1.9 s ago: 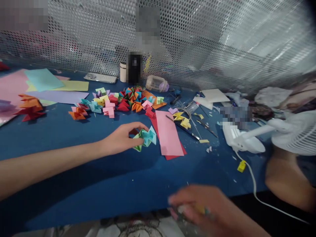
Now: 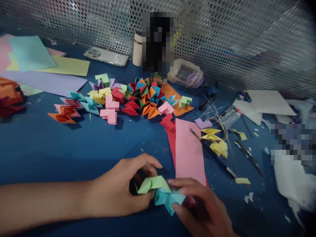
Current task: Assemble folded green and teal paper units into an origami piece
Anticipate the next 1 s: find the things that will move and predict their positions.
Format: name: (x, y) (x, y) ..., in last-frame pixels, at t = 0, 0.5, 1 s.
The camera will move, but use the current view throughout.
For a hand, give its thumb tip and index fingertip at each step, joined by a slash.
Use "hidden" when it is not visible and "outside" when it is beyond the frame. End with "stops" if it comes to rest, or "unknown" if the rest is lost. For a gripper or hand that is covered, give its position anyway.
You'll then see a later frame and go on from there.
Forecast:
teal folded paper unit: (169, 199) (169, 193) (168, 190)
right hand: (174, 202)/(179, 190) (175, 195)/(181, 186) (173, 193)/(179, 182)

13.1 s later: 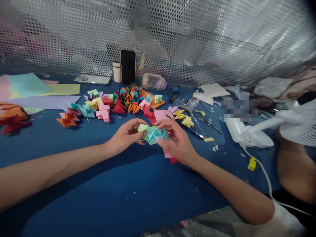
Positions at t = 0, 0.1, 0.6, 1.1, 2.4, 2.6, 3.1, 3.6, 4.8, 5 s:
light green folded paper unit: (144, 132) (145, 132) (143, 130) (153, 128) (152, 129) (152, 131) (151, 128) (152, 130) (153, 133) (152, 133)
teal folded paper unit: (156, 135) (157, 135) (150, 137) (165, 129) (153, 141) (152, 142) (154, 137) (149, 138) (146, 140) (148, 142)
left hand: (149, 133)/(148, 127) (149, 134)/(148, 128) (148, 133)/(148, 128) (148, 135)/(146, 128) (149, 130)/(154, 126) (151, 133)/(157, 129) (150, 134)/(155, 123) (151, 128)/(154, 126) (151, 135)/(154, 129) (152, 135)/(156, 133)
right hand: (156, 141)/(158, 130) (149, 153)/(157, 129) (149, 150)/(156, 129) (165, 128)/(167, 122) (160, 144)/(155, 139) (159, 143)/(156, 142) (159, 138)/(162, 137) (157, 153)/(156, 149) (160, 154)/(155, 154) (164, 143)/(159, 140)

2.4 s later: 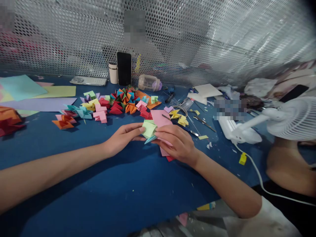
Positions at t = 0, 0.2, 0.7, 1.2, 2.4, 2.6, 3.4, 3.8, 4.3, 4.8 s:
light green folded paper unit: (149, 128) (149, 130) (148, 127) (149, 129) (150, 132) (150, 132) (151, 134) (144, 139) (139, 130) (136, 129)
teal folded paper unit: (150, 140) (150, 141) (151, 135) (147, 137) (144, 139) (146, 141) (147, 141) (131, 158) (133, 152) (153, 142)
left hand: (146, 129)/(151, 126) (148, 133)/(154, 128) (148, 133)/(152, 123) (148, 127)/(151, 125) (148, 134)/(151, 128) (149, 134)/(153, 132) (148, 134)/(154, 131) (146, 133)/(148, 129) (142, 127)/(140, 120) (142, 126)/(143, 123)
right hand: (157, 143)/(152, 137) (157, 142)/(153, 140) (156, 137)/(158, 136) (154, 151)/(153, 147) (157, 151)/(153, 152) (161, 142)/(156, 139) (161, 138)/(156, 134) (149, 160)/(150, 132) (140, 163)/(132, 153) (159, 136)/(151, 133)

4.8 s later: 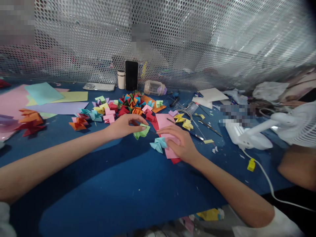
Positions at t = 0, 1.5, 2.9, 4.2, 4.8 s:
light green folded paper unit: (142, 132) (141, 128) (130, 137) (129, 139) (129, 140)
teal folded paper unit: (159, 145) (156, 140) (146, 136) (140, 147) (140, 144)
left hand: (148, 129)/(148, 126) (144, 136)/(149, 123) (137, 145)/(138, 126) (137, 151)/(138, 128) (135, 151)/(139, 130)
right hand: (164, 138)/(157, 135) (157, 139)/(153, 139) (144, 133)/(143, 127) (138, 140)/(136, 137) (140, 135)/(139, 136)

